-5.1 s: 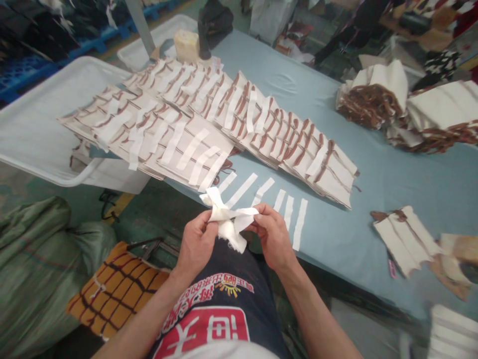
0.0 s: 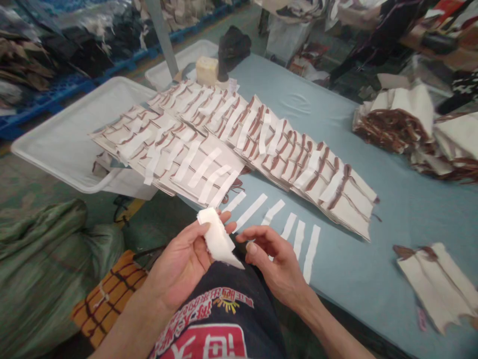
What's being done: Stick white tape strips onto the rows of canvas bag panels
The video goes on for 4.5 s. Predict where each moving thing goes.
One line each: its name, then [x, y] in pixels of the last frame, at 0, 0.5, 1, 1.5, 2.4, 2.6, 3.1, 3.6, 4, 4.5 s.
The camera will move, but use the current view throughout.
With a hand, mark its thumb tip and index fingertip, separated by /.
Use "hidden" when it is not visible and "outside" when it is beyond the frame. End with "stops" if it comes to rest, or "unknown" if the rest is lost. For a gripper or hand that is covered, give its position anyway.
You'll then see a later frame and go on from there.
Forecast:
bundle of white tape strips: [217, 236] [206, 248] [205, 265] [213, 270] [217, 262] [216, 260] [214, 257] [200, 270] [173, 287] [194, 253]
left hand: [210, 226]/[220, 212] [200, 240]/[208, 226] [196, 251]/[206, 238] [203, 257]/[210, 240] [217, 248]/[224, 237] [219, 249]/[226, 237] [214, 242]/[223, 231] [203, 275]/[210, 267] [171, 301]/[176, 302] [166, 249]/[201, 242]
right hand: [246, 245]/[242, 241] [239, 277]/[237, 270] [223, 291]/[218, 295] [245, 297]/[241, 297] [242, 285]/[240, 302] [232, 287]/[234, 306] [225, 296]/[229, 302] [216, 253]/[201, 267] [195, 268]/[190, 247] [185, 246]/[192, 248]

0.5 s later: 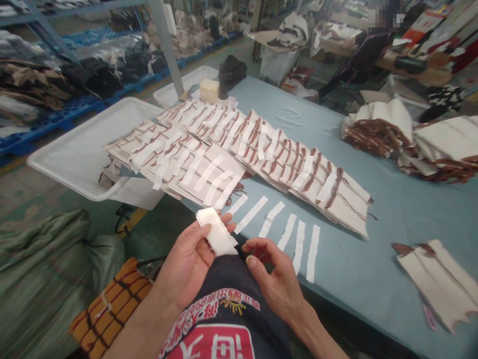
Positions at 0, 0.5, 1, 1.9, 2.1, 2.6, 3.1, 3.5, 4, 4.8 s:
bundle of white tape strips: [217, 231] [216, 245] [222, 252] [227, 243] [226, 241] [223, 239] [212, 249] [191, 259] [205, 239] [209, 249]
left hand: [212, 225]/[217, 212] [208, 234]/[217, 221] [214, 241]/[220, 226] [225, 233]/[231, 224] [228, 233]/[233, 224] [223, 227]/[230, 218] [216, 248]/[222, 242] [189, 272]/[195, 270] [181, 234]/[209, 232] [207, 236]/[227, 243]
right hand: [246, 256]/[244, 252] [232, 269]/[229, 267] [252, 272]/[249, 268] [249, 256]/[248, 277] [241, 259]/[243, 279] [235, 270]/[238, 276] [225, 237]/[211, 251] [209, 243]/[203, 230] [197, 233]/[202, 237] [205, 218]/[212, 236]

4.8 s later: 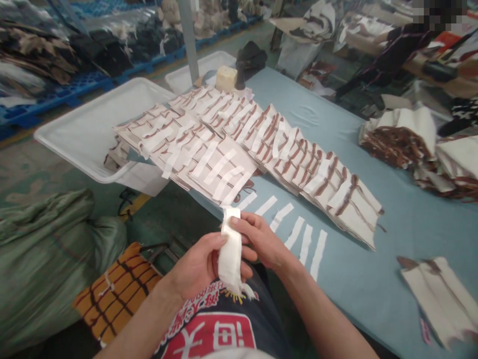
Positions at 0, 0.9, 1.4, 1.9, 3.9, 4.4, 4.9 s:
bundle of white tape strips: [231, 249] [239, 239] [236, 242] [235, 237] hidden hidden [258, 209]
white tape strip: hidden hidden hidden hidden [341, 114] [306, 147] [299, 161]
left hand: [231, 236]/[249, 244] [246, 223]/[249, 232] [234, 220]/[245, 226] [233, 214]/[245, 232] unknown
right hand: [228, 216]/[231, 234] [245, 239]/[243, 240] [243, 242]/[240, 239] [244, 237]/[239, 243] [373, 90]/[364, 96] [312, 151]/[309, 153] [299, 172]/[295, 169]

